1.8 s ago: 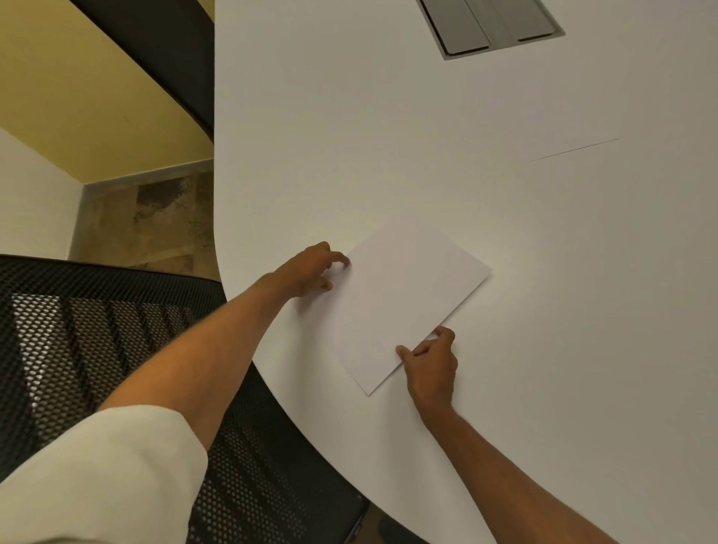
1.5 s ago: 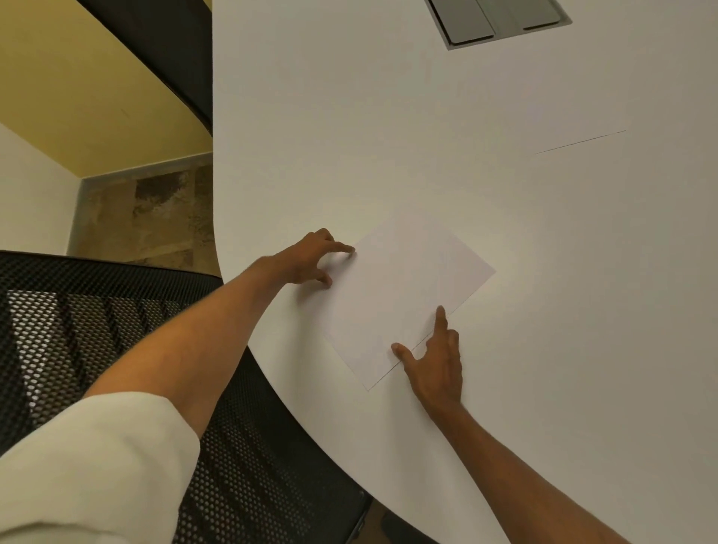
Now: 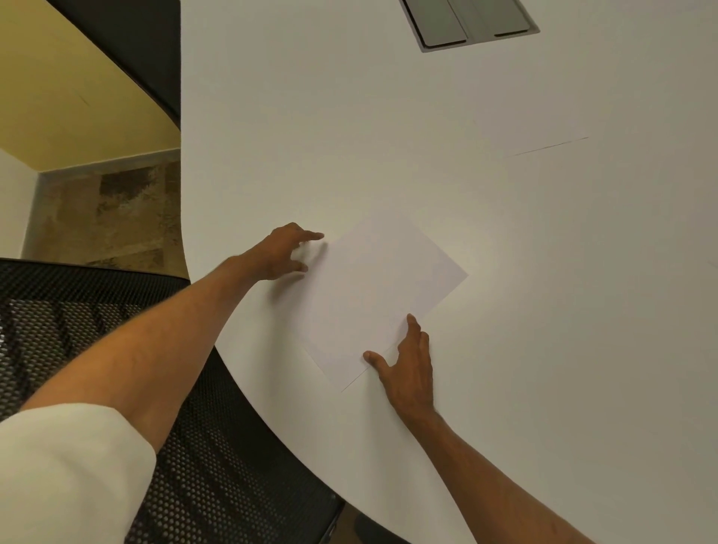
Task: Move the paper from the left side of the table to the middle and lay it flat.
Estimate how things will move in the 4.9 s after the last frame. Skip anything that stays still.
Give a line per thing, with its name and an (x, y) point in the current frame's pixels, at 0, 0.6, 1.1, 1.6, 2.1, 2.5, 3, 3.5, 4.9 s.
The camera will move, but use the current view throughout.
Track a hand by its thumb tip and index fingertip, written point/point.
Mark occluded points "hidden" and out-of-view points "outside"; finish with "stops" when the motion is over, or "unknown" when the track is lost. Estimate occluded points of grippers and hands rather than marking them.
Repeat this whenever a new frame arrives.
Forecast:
white paper sheet: (527, 104) (527, 104) (527, 104) (527, 104) (527, 104) (538, 115) (566, 117) (596, 98) hidden
left hand: (306, 269)/(319, 234) (408, 224)/(391, 206) (543, 160)/(515, 148) (535, 134)/(507, 127) (518, 140)/(499, 129) (521, 153)/(505, 138) (533, 141)/(522, 144) (566, 133)/(546, 129) unknown
right hand: (369, 349)/(413, 313) (479, 260)/(501, 241) (604, 150)/(619, 124) (582, 132)/(597, 119) (567, 122)/(587, 124) (577, 123)/(577, 120) (630, 133)/(626, 125) (677, 95)/(669, 82) unknown

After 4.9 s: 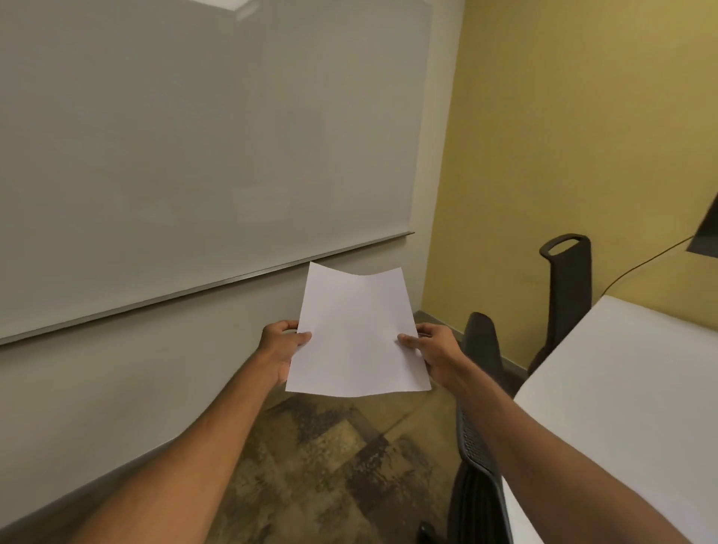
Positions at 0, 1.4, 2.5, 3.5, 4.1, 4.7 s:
white paper sheet: (357, 333) (456, 240) (613, 245) (653, 309) (644, 342) (647, 351)
left hand: (312, 336)/(311, 328) (435, 224)/(436, 221) (597, 228)/(603, 226) (644, 294)/(665, 297) (639, 329)/(656, 336) (636, 337)/(656, 345)
right hand: (397, 337)/(402, 333) (468, 239)/(475, 240) (609, 249)/(620, 253) (638, 313)/(652, 319) (629, 341)/(664, 354) (630, 352)/(652, 363)

